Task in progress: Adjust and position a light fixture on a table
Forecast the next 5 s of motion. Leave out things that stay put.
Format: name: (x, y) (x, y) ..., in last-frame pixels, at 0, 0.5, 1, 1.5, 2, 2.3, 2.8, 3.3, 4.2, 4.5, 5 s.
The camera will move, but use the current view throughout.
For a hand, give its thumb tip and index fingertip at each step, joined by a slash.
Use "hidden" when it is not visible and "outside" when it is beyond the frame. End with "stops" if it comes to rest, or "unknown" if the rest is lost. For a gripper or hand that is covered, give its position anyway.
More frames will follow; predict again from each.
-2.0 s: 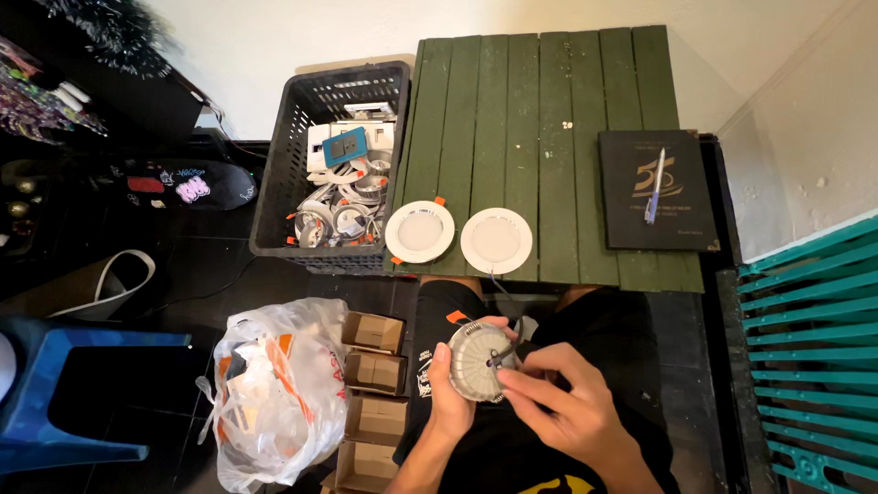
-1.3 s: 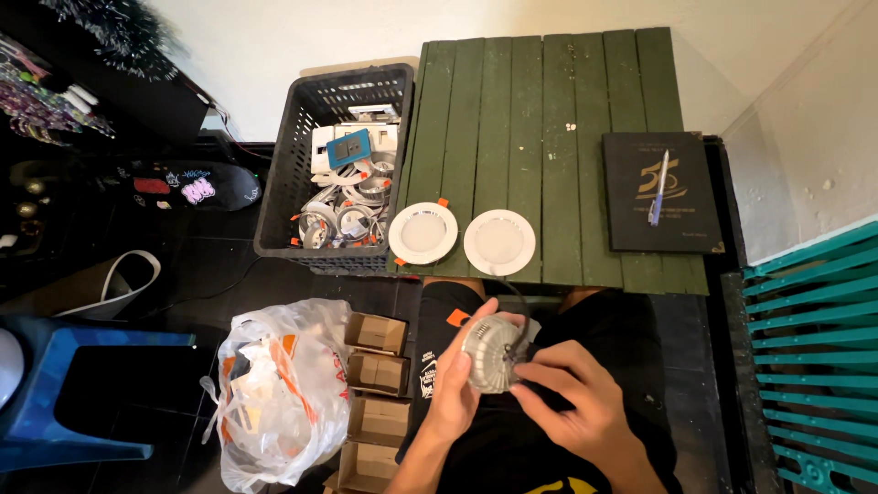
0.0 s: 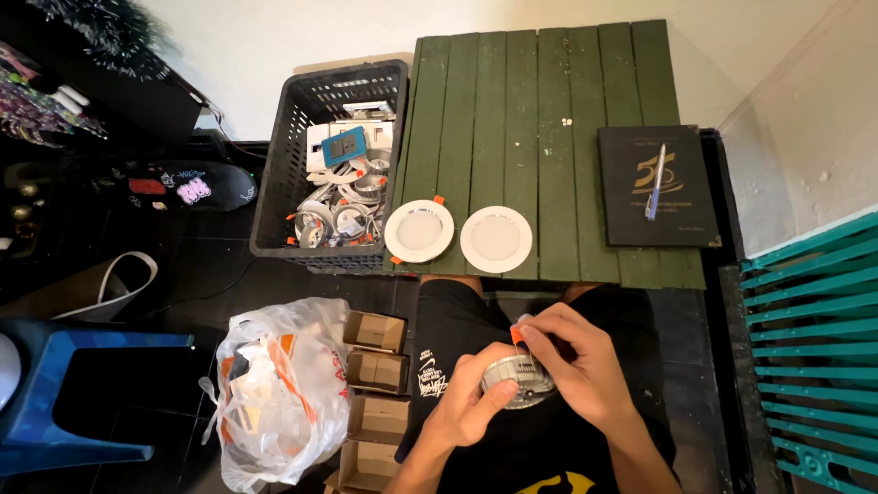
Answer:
gray ribbed downlight housing with orange clips and wire: (517, 380) (519, 380) (511, 374) (523, 390) (523, 387) (517, 380) (536, 405) (519, 373) (525, 345) (520, 361) (506, 358)
left hand: (515, 383)/(529, 366) (517, 376)/(515, 378) (504, 367)/(506, 370) (522, 389)/(514, 389) (519, 390)/(511, 388) (509, 378)/(500, 381) (536, 409)/(522, 400) (504, 374)/(517, 362) (469, 333)/(444, 297) (527, 403)/(519, 328) (529, 377)/(500, 340)
right hand: (526, 334)/(515, 334) (534, 329)/(525, 326) (540, 359)/(536, 350) (533, 340)/(526, 343) (540, 340)/(535, 338) (546, 370)/(547, 367) (550, 351)/(542, 357) (591, 336)/(559, 321) (533, 362)/(531, 334) (513, 378)/(513, 351) (524, 365)/(528, 318)

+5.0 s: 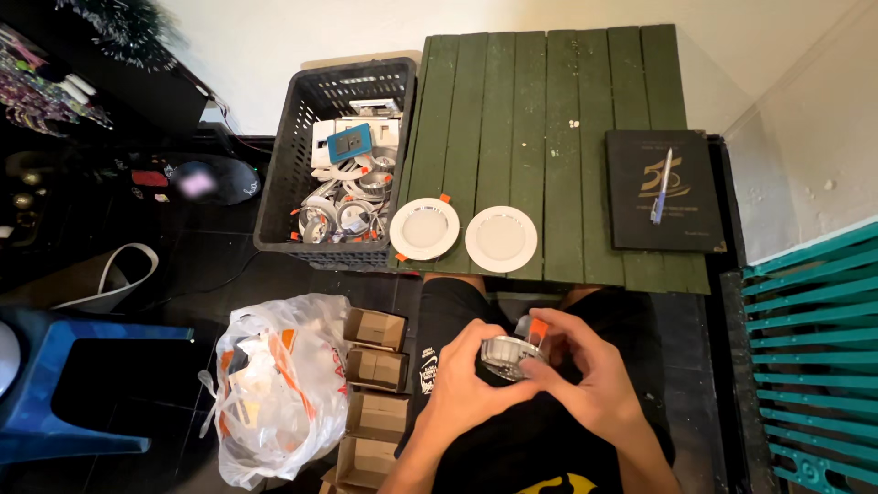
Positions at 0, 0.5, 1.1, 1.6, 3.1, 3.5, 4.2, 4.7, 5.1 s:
gray ribbed downlight housing with orange clips and wire: (510, 357) (519, 368) (518, 369) (514, 367) (516, 367) (518, 368) (507, 359) (484, 344) (494, 337)
left hand: (533, 376)/(505, 339) (544, 382)/(504, 367) (535, 383)/(505, 369) (537, 378)/(504, 366) (538, 380)/(506, 368) (535, 381)/(505, 369) (532, 373)/(495, 360) (480, 333)/(476, 331) (470, 328)/(479, 327)
right hand: (528, 365)/(533, 318) (532, 368)/(524, 325) (524, 385)/(523, 328) (523, 377)/(525, 365) (522, 380)/(522, 365) (521, 381)/(517, 337) (525, 372)/(522, 335) (515, 373)/(510, 351) (530, 358)/(524, 348)

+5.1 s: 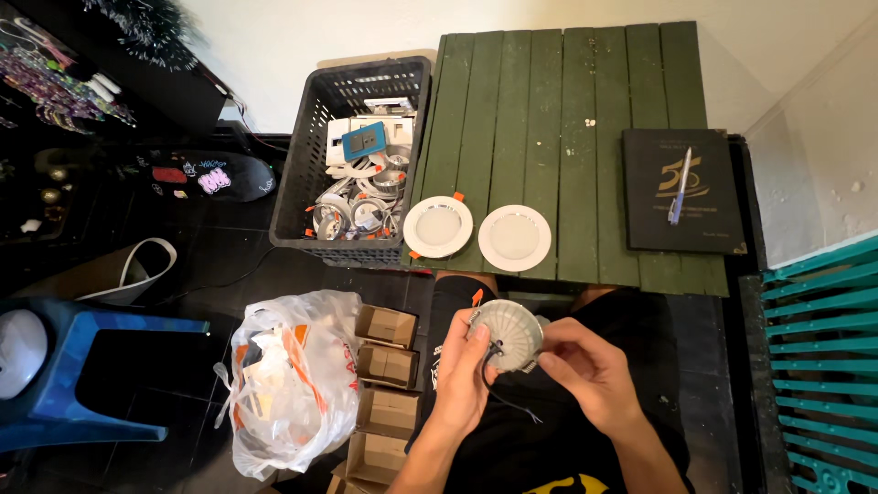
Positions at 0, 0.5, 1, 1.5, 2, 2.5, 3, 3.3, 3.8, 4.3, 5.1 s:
gray ribbed downlight housing with orange clips and wire: (506, 336) (500, 319) (504, 328) (516, 347) (511, 373) (511, 378) (508, 381) (503, 385) stops
left hand: (482, 327)/(491, 326) (500, 337)/(495, 313) (482, 346)/(491, 326) (527, 362)/(523, 341) (553, 384)/(541, 354) (542, 373)/(537, 365) (538, 379)/(537, 372) (532, 368)/(530, 373) (534, 371)/(531, 377) (535, 374)/(530, 381) (532, 373)/(525, 381)
right hand: (543, 358)/(536, 348) (544, 361)/(548, 313) (566, 338)/(566, 306) (568, 344)/(583, 321) (542, 360)/(545, 349) (549, 354)/(544, 347) (552, 357)/(548, 360) (542, 367)/(541, 362) (547, 368)/(544, 369) (549, 370)/(547, 385) (535, 372)/(534, 370)

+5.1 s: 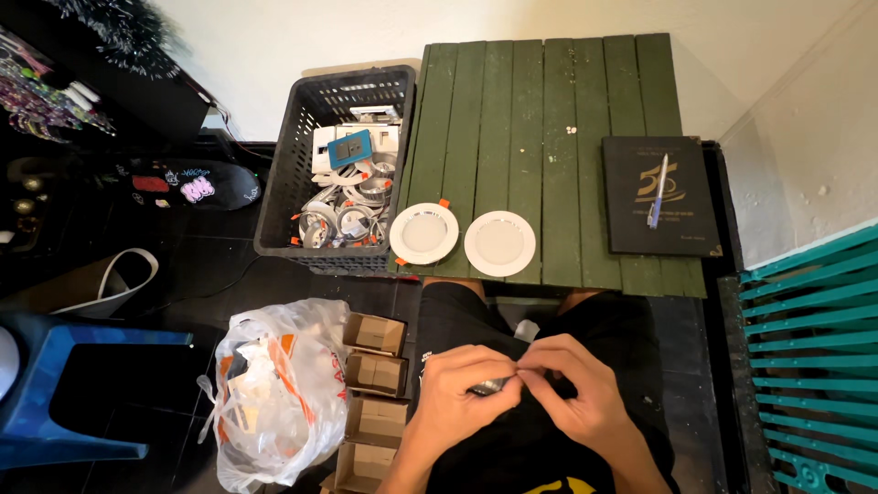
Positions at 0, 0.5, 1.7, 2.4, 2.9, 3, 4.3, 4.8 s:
gray ribbed downlight housing with orange clips and wire: (488, 386) (490, 386) (527, 338) (556, 314) (567, 289) (572, 284) (531, 275) (531, 246)
white round downlight faceplate: (499, 243) (499, 243) (499, 243) (499, 243) (499, 243) (502, 240) (529, 231) (529, 231)
left hand: (519, 372)/(512, 380) (519, 369)/(514, 378) (521, 332)/(522, 305) (567, 344)/(548, 285) (524, 288)/(520, 254) (526, 285)/(523, 255) (535, 300)/(519, 244) (527, 267)/(518, 223)
right hand: (522, 371)/(521, 370) (523, 365)/(526, 370) (545, 345)/(545, 316) (569, 301)/(580, 294) (587, 285)/(600, 278) (596, 283)/(611, 278) (542, 313)/(554, 268) (550, 267)/(551, 238)

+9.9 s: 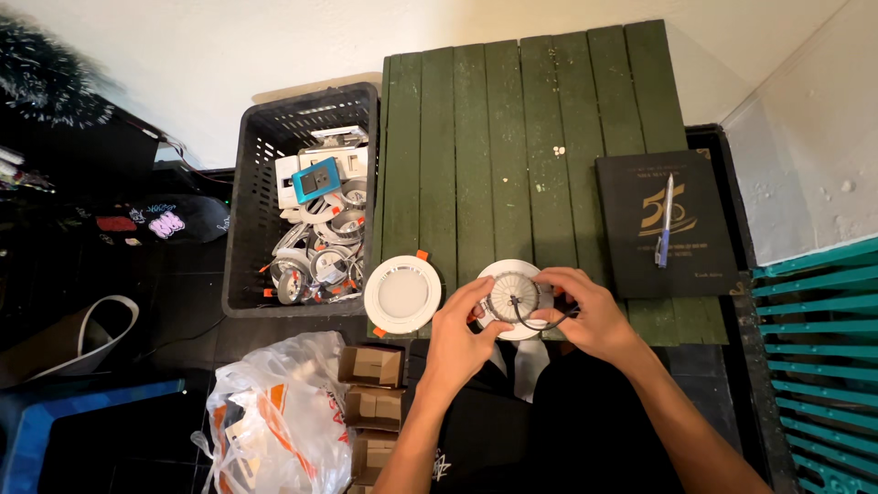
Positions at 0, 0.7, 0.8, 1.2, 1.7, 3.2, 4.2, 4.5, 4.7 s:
gray ribbed downlight housing with orange clips and wire: (513, 298) (513, 298) (513, 298) (513, 297) (514, 298) (515, 300) (528, 299) (520, 314) (532, 358)
white round downlight faceplate: (513, 299) (513, 299) (513, 299) (513, 299) (513, 299) (513, 299) (525, 308) (531, 327) (558, 375)
left hand: (513, 326)/(491, 282) (511, 329)/(492, 285) (512, 329)/(492, 285) (509, 328)/(492, 284) (509, 328)/(491, 285) (514, 338)/(494, 281) (516, 338)/(519, 278) (531, 356)/(527, 292) (549, 399)/(544, 329)
right hand: (531, 314)/(538, 282) (532, 312)/(537, 281) (532, 312)/(537, 280) (532, 311)/(537, 280) (532, 313)/(536, 280) (533, 317)/(539, 284) (530, 322)/(537, 277) (553, 362)/(569, 282) (566, 442)/(621, 319)

